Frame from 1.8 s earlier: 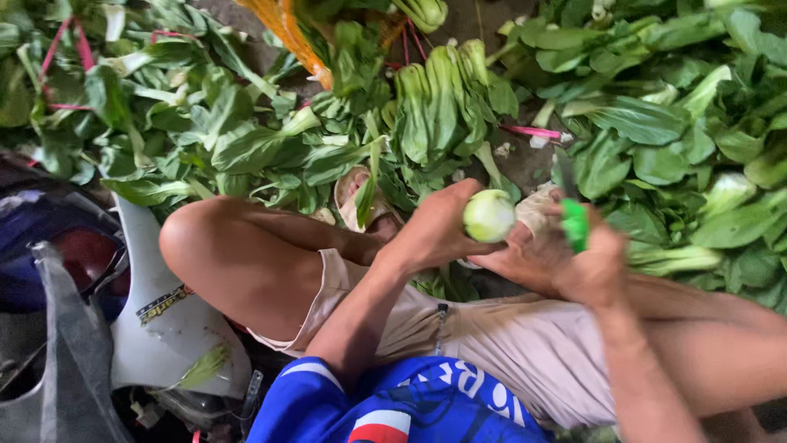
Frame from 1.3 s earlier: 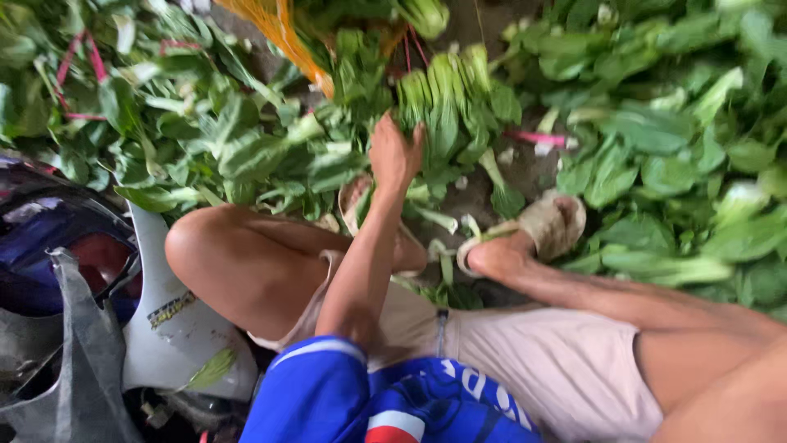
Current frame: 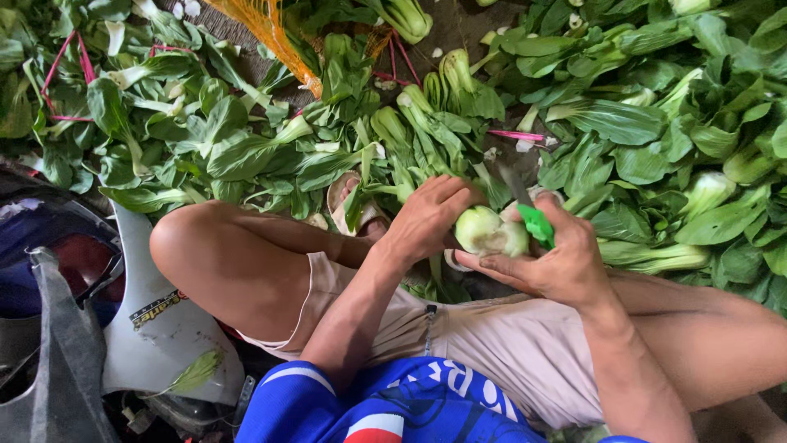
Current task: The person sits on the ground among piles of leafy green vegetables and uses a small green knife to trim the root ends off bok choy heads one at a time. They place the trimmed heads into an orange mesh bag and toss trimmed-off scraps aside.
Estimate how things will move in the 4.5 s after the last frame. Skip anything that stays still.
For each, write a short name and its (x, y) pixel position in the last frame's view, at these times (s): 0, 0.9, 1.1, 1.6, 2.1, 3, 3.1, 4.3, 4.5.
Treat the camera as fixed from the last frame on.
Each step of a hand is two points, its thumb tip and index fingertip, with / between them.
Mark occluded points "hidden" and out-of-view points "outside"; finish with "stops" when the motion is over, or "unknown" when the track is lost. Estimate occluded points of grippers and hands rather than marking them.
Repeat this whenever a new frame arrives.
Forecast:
green-handled knife: (529, 212) (543, 224) (517, 214) outside (595, 182) (551, 186) (550, 188) (556, 187) (533, 208)
bok choy head: (482, 230) (487, 232) (490, 235) outside outside outside outside hidden hidden
bok choy head: hidden hidden hidden (423, 122) (403, 130) (495, 201) (503, 210) hidden hidden
bok choy head: hidden hidden hidden hidden hidden (430, 164) (430, 164) (472, 221) (499, 226)
left hand: (463, 236)/(474, 192) (471, 259)/(481, 214) (450, 257)/(468, 221) (441, 144)/(424, 115) (413, 139)/(381, 123) (476, 263)/(475, 226) (489, 256)/(472, 218) (462, 248)/(472, 198) (481, 242)/(484, 199)
right hand: (487, 260)/(522, 225) (497, 262)/(520, 213) (487, 266)/(509, 228) outside (561, 203)/(557, 189) (486, 239)/(520, 186) (481, 241)/(529, 192) (529, 204)/(559, 187) (492, 258)/(515, 223)

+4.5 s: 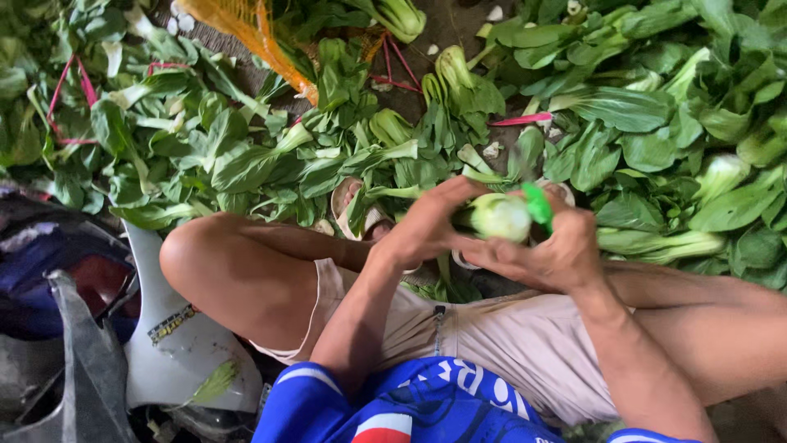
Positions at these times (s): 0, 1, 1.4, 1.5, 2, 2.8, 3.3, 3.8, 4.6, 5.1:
green-handled knife: (534, 197) (558, 175) (539, 205) (539, 215) (566, 182) outside outside (627, 157) (553, 197) (509, 212)
large bok choy head: (391, 128) (456, 159) (484, 205) (475, 200) (469, 213) outside hidden hidden hidden hidden
bok choy head: (457, 74) (457, 74) (457, 74) (457, 74) (457, 74) (457, 74) (449, 88) (475, 158) (494, 199) (481, 191)
small bok choy head: hidden (432, 105) (432, 105) (432, 105) (432, 105) (432, 105) hidden hidden (463, 201) (443, 201)
left hand: (483, 233)/(484, 191) (454, 192)/(449, 131) (490, 244)/(488, 176) (484, 241)/(485, 186) (471, 252)/(480, 207) (408, 188)/(389, 156) (460, 94)/(419, 70) (468, 179)/(465, 134) (471, 211)/(466, 177) (471, 217)/(454, 179)
right hand: (495, 250)/(516, 213) (514, 196)/(526, 165) (499, 234)/(520, 187) (512, 226)/(527, 188) (534, 199)/(553, 178) outside outside (581, 181)/(580, 167) (513, 225)/(527, 213) (520, 218)/(538, 199)

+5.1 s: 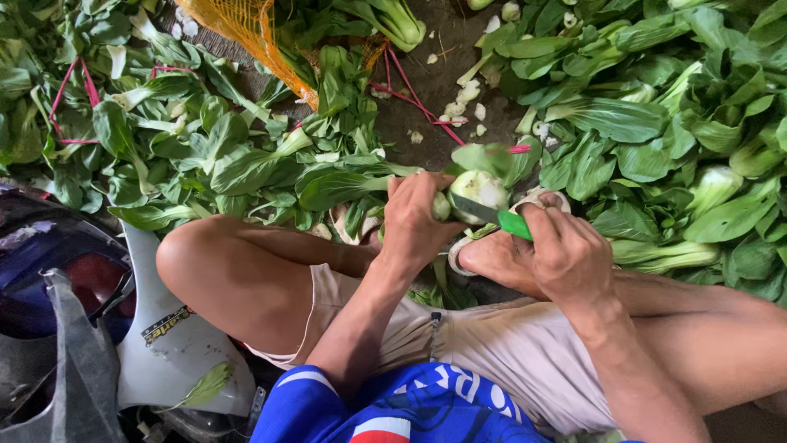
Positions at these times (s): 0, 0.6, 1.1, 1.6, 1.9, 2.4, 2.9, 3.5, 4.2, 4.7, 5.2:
green-handled knife: (504, 219) (594, 203) outside (637, 174) (762, 193) (644, 168) (610, 169) (508, 200) (533, 174) (577, 153) (601, 172)
bok choy head: (477, 197) (544, 224) hidden hidden hidden hidden hidden hidden hidden hidden hidden
small bok choy head: (440, 206) (453, 229) (456, 222) (543, 190) hidden hidden hidden hidden hidden hidden hidden
handful of loose leaves: hidden hidden hidden (516, 167) (522, 169) (304, 157) hidden hidden hidden hidden hidden
bok choy head: hidden hidden hidden hidden hidden hidden (311, 51) (449, 177) (460, 224) (505, 189) hidden
handful of loose leaves: hidden hidden hidden hidden hidden hidden hidden (338, 127) (338, 127) (338, 127) (355, 133)
left hand: (468, 222)/(451, 185) (464, 247)/(462, 201) (481, 236)/(454, 165) (493, 236)/(476, 165) (507, 202)/(522, 167) (325, 186)/(334, 174) (351, 75)/(330, 74) (444, 212)/(449, 159) (456, 254)/(469, 217) (457, 212)/(455, 190) (355, 134)/(357, 110)
right hand: (516, 224)/(533, 206) (559, 239)/(583, 200) outside (596, 195)/(614, 175) (720, 178)/(733, 162) (594, 187)/(603, 164) (566, 192)/(569, 174) (508, 210)/(517, 190) (532, 185)/(548, 180) (554, 191)/(564, 177) (570, 189)/(558, 180)

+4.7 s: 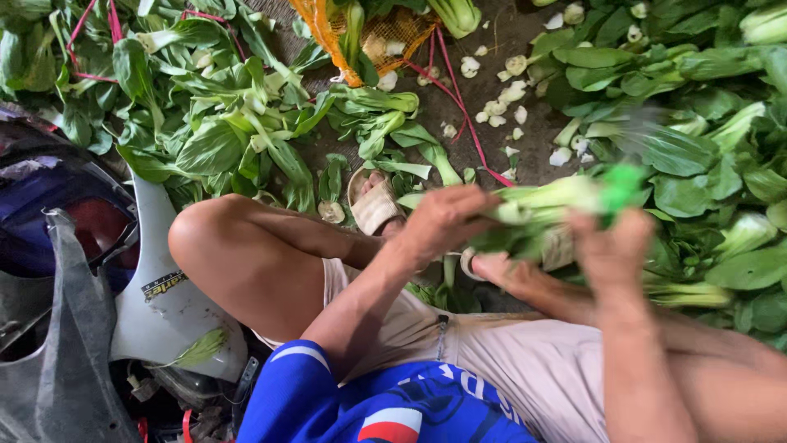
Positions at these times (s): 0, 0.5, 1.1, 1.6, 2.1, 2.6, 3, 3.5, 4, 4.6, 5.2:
green-handled knife: (622, 182) (647, 209) (635, 205) (570, 201) (520, 214) (531, 216) (544, 205) outside (645, 176) (641, 193) (630, 195)
pink plastic string: (473, 135) (473, 135) (473, 135) (473, 135) (473, 135) (473, 135) (473, 135) (473, 135) (410, 149) (292, 131) (292, 131)
handful of loose leaves: (375, 113) (387, 117) (198, 107) hidden hidden hidden hidden hidden hidden hidden hidden
small bok choy head: hidden hidden (352, 42) (399, 54) (486, 192) (458, 203) (495, 219) hidden hidden hidden hidden
loose bok choy leaf: (428, 150) (428, 150) (428, 150) (428, 150) (428, 150) (428, 150) (428, 150) (431, 136) (382, 95) hidden hidden
bunch of bok choy: hidden hidden hidden hidden hidden hidden hidden hidden outside outside (398, 17)
left hand: (486, 222)/(490, 200) (385, 118)/(392, 93) (285, 133)/(279, 107) (399, 74)/(400, 65) (471, 211)/(476, 196) (438, 228)/(453, 203) (471, 216)/(475, 204) (431, 162)/(441, 134) (386, 137)/(390, 127) outside (418, 94)/(408, 61)
right hand: (592, 218)/(602, 204) (610, 219)/(598, 207) (584, 215)/(579, 206) (544, 207)/(541, 200) (516, 221)/(531, 205) (514, 228)/(526, 211) (508, 227)/(519, 215) outside (605, 198)/(598, 182) (602, 211)/(596, 196) (592, 217)/(587, 201)

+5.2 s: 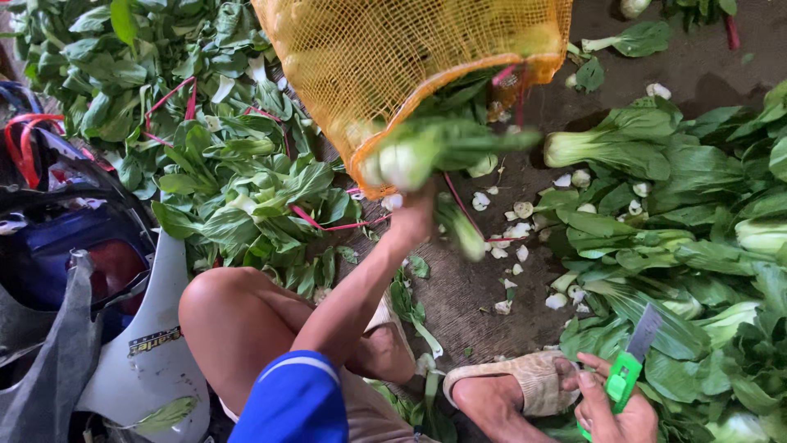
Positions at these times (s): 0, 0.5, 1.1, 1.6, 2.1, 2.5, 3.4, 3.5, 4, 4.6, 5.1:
green-handled knife: (627, 368) (621, 377) (624, 385) (624, 400) (692, 407) (753, 430) (524, 398) (503, 402) (548, 406) (548, 408) outside
orange mesh bag: (400, 62) (391, 62) (329, 194) stops
bunch of bok choy: (430, 150) (471, 243) (471, 243) (471, 243) (471, 243) hidden hidden hidden hidden hidden hidden
bok choy head: hidden hidden (499, 159) (509, 235) (599, 205) (640, 390) hidden hidden hidden hidden hidden
bok choy head: hidden hidden hidden hidden hidden hidden (472, 357) (461, 360) (464, 375) (446, 356) hidden
left hand: (436, 216)/(432, 186) (509, 99)/(456, 53) (456, 143)/(474, 126) (485, 219)/(502, 201) (575, 242)/(585, 182) (571, 363)/(587, 303) (477, 396)/(462, 343) (459, 392)/(439, 348) (458, 409)/(460, 356) (442, 387)/(446, 343) (410, 322)/(395, 292)
right hand: (586, 381)/(584, 360) (582, 390)/(580, 368) (585, 393)/(583, 372) (581, 406)/(579, 383) (630, 396)/(636, 378) (673, 422)/(731, 395) (529, 412)/(545, 403) (510, 416)/(525, 404) (510, 421)/(525, 401) (513, 419)/(540, 395) outside

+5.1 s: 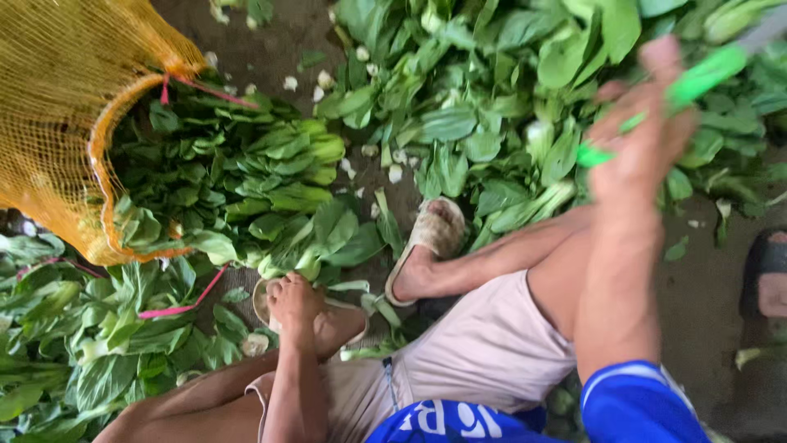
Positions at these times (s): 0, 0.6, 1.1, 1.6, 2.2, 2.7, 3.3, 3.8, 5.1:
green-handled knife: (707, 74) (452, 151) (411, 153) (464, 149) (565, 145) (389, 222) (405, 214) (478, 128) (400, 237)
bok choy head: (295, 261) (318, 234) (373, 197) hidden hidden hidden hidden hidden hidden
bok choy head: hidden hidden hidden hidden (370, 254) (351, 236) (355, 246) (444, 191) hidden
left hand: (322, 283)/(291, 275) (330, 253)/(290, 240) (361, 240)/(357, 213) (396, 224)/(383, 177) (371, 261)/(363, 239) (363, 258)/(336, 229) (363, 275)/(343, 255) (362, 253)/(352, 233) (380, 288)/(366, 249)
right hand: (639, 78)/(624, 61) (428, 183)/(423, 174) (400, 186)/(395, 166) (431, 192)/(431, 159) (570, 108)/(546, 112) (390, 233)/(397, 218) (406, 225)/(408, 208) (464, 161)/(466, 160) (398, 275)/(392, 229)

